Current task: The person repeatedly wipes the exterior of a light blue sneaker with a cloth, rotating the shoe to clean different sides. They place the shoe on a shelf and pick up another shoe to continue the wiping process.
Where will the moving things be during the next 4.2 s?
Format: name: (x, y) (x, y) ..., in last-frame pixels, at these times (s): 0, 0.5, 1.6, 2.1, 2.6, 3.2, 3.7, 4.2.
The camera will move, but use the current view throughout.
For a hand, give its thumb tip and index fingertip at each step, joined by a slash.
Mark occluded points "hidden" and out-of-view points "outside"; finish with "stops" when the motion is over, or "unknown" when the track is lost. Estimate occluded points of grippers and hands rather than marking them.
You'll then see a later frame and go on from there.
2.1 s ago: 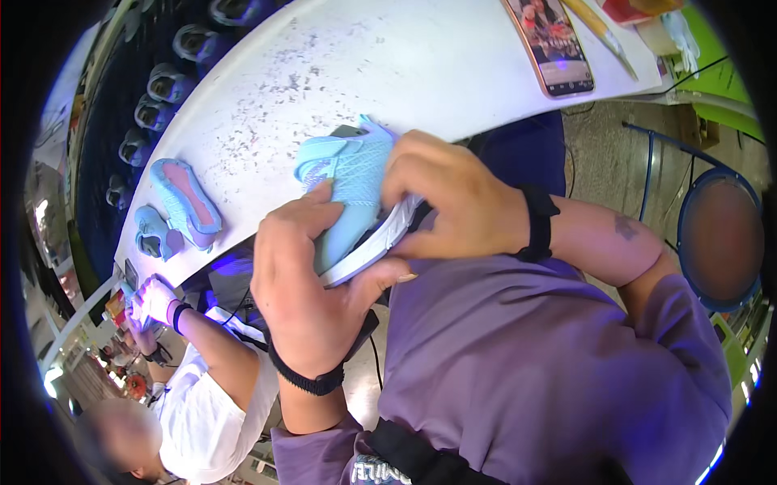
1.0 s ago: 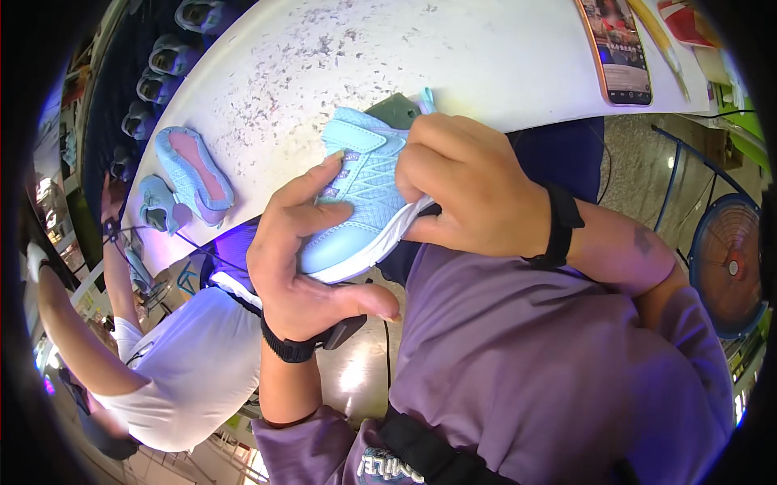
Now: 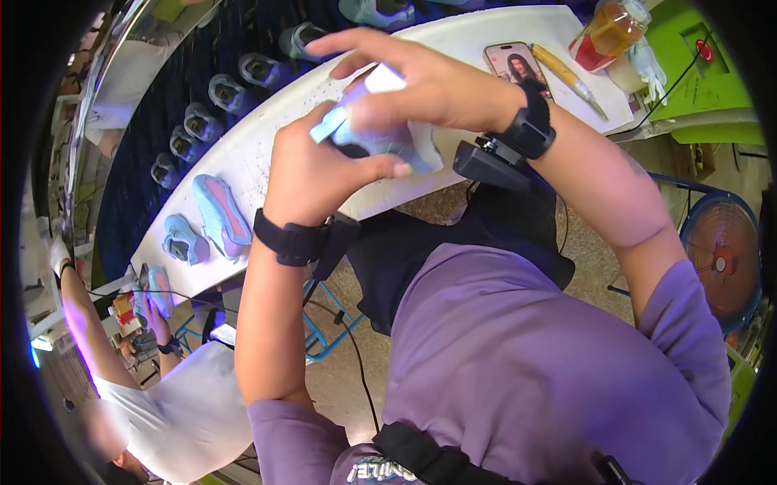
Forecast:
light blue sneaker upper: (364, 127) (337, 164) (359, 202) hidden hidden hidden hidden hidden
white and purple shoe sole: (395, 95) (381, 113) (371, 231) hidden hidden hidden hidden hidden
light blue sneaker upper: (203, 124) (203, 124) (203, 124) (203, 124) (246, 140) (360, 188) (361, 161) (414, 170)
white and purple shoe sole: hidden hidden hidden hidden hidden hidden (461, 165) (451, 215)
left hand: (403, 168)/(366, 118) (356, 190)/(330, 157) (385, 234)/(341, 198) (246, 99)/(232, 100) (208, 126)/(199, 121) (312, 198)/(329, 163) (389, 174)/(364, 139) (461, 263)/(394, 207)
right hand: (354, 118)/(319, 67) (380, 120)/(352, 76) (397, 225)/(358, 168) unknown

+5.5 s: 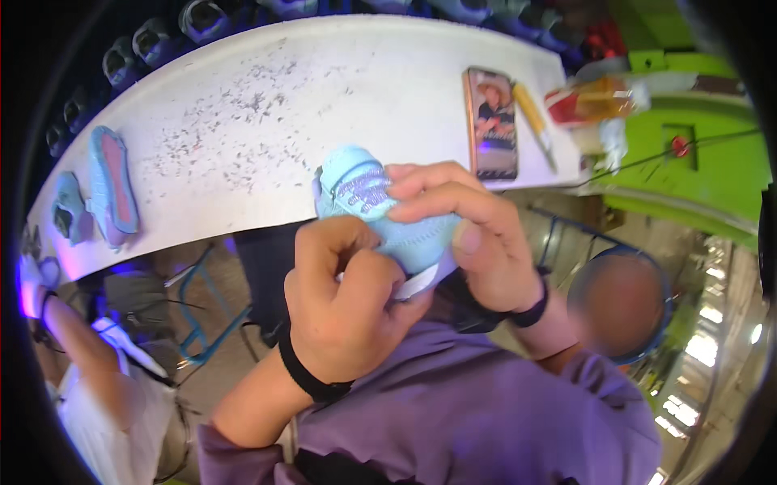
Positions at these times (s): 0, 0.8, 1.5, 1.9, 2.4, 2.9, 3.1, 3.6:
light blue sneaker upper: (382, 212) (343, 228) (295, 233) (256, 228) (316, 137) (247, 170) (240, 179) (363, 93)
white and purple shoe sole: (422, 279) (360, 265) (309, 305) (267, 281) (368, 124) (284, 106) (300, 113) (374, 110)
left hand: (414, 280)/(381, 283) (372, 273)/(346, 232) (337, 331)/(290, 282) (260, 274)/(212, 254) (336, 188)/(296, 106) (257, 208)/(233, 151) (260, 219)/(234, 166) (363, 148)/(314, 91)
right hand: (442, 256)/(403, 216) (529, 189)/(374, 175) (328, 282)/(342, 262) (278, 283)/(290, 250) (373, 67)/(310, 41) (269, 156)/(242, 110) (287, 147)/(267, 60) (348, 38)/(308, 4)

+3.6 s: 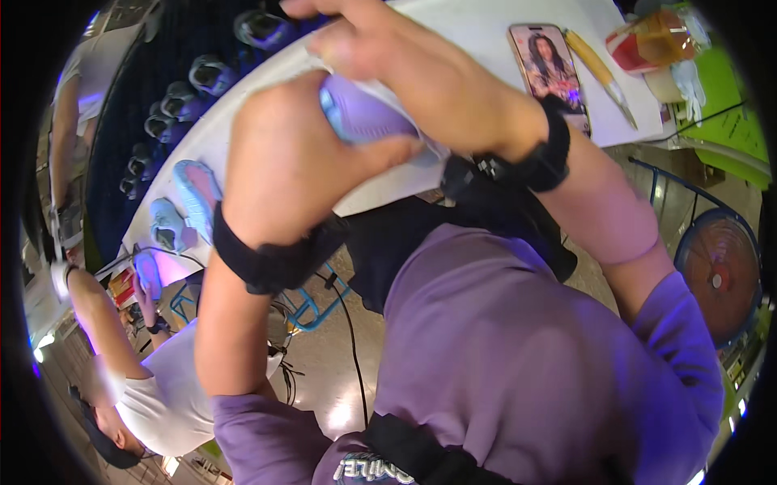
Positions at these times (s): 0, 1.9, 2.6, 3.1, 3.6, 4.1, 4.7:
light blue sneaker upper: hidden hidden (353, 169) (362, 166) (399, 223) (423, 242) (468, 194)
white and purple shoe sole: hidden hidden hidden (466, 229) (436, 279) (446, 292) (499, 244)
left hand: (398, 148)/(339, 106) (179, 94)/(169, 86) (316, 178)/(331, 140) (389, 196)/(368, 135) (439, 308)/(392, 264) (441, 301)/(401, 294) (482, 246)/(456, 240)

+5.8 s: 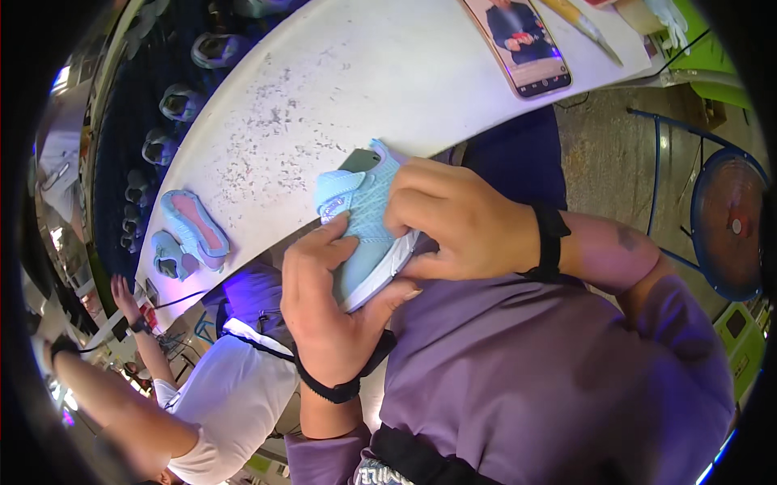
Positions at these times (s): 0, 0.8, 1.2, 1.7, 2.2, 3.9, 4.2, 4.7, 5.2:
light blue sneaker upper: (367, 218) (330, 198) (306, 120) (309, 132) (352, 56) hidden hidden hidden hidden
white and purple shoe sole: (386, 269) (372, 210) (323, 61) (344, 68) (383, 34) hidden hidden hidden hidden
light blue sneaker upper: hidden hidden hidden hidden hidden hidden (172, 122) (306, 175) (299, 170)
left hand: (426, 292)/(343, 246) (324, 238)/(295, 209) (361, 145)/(303, 99) (321, 157)/(294, 116) (393, 91)/(349, 72) (173, 99)/(162, 103) (160, 116)/(156, 112) (301, 198)/(320, 167) (291, 186)/(285, 139)
right hand: (409, 267)/(406, 235) (369, 230)/(369, 172) (250, 105)/(233, 58) (339, 69)/(304, 31) (329, 25)/outside unknown

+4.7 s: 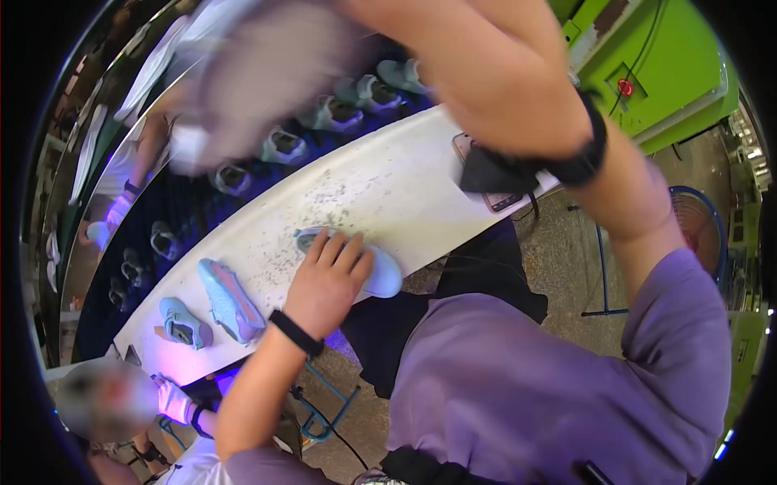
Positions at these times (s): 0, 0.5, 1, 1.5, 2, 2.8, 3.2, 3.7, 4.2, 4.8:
light blue sneaker upper: (358, 261) (384, 243) (431, 244) (439, 278) (447, 266) (451, 244) (413, 292) (394, 291) (407, 220) (359, 250)
white and purple shoe sole: (261, 85) (466, 253) (465, 264) (460, 307) (471, 286) (470, 257) (428, 318) (410, 321) (455, 228) (382, 214)
left hand: (352, 277)/(370, 256) (389, 247)/(369, 226) (455, 287)/(429, 281) (450, 322)/(430, 316) (465, 302)/(441, 303) (464, 276)/(440, 245) (452, 328)/(404, 302) (421, 343)/(377, 312) (420, 271)/(350, 210) (386, 271)/(354, 237)
right hand: outside/(286, 4) (460, 256)/(461, 243) (468, 277)/(471, 258) (466, 318)/(483, 288) (478, 289)/(467, 251) (545, 176)/(462, 221) (437, 311)/(441, 281) (419, 308)/(427, 281) (453, 168)/(420, 181) (377, 244)/(354, 223)

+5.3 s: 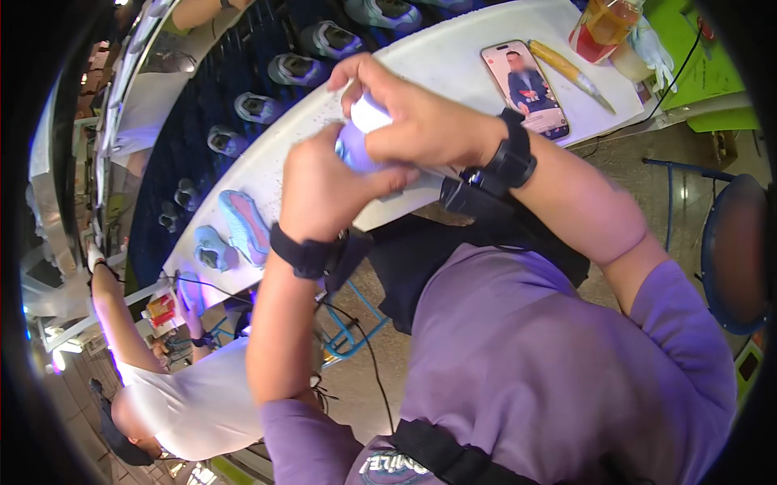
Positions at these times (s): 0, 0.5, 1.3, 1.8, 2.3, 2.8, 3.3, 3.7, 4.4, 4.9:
light blue sneaker upper: (358, 148) (385, 200) hidden hidden hidden hidden hidden hidden hidden hidden
white and purple shoe sole: (371, 115) (402, 228) hidden hidden hidden hidden hidden hidden hidden hidden
light blue sneaker upper: (245, 226) (245, 226) (240, 216) (248, 218) (264, 243) (354, 190) (395, 206) (406, 221) (422, 193) (406, 184)
white and purple shoe sole: hidden hidden (141, 116) (141, 116) (177, 139) (433, 205) (446, 235) (449, 268) (489, 221) (443, 214)
left hand: (406, 177)/(361, 150) (400, 251)/(358, 177) (259, 214)/(229, 214) (262, 214)/(238, 212) (262, 239)/(262, 223) (370, 185)/(360, 162) (432, 260)/(400, 254) (435, 278)/(400, 279) (464, 230)/(421, 230) (436, 227)/(385, 208)
right hand: (363, 147)/(327, 97) (419, 231)/(391, 157) unknown

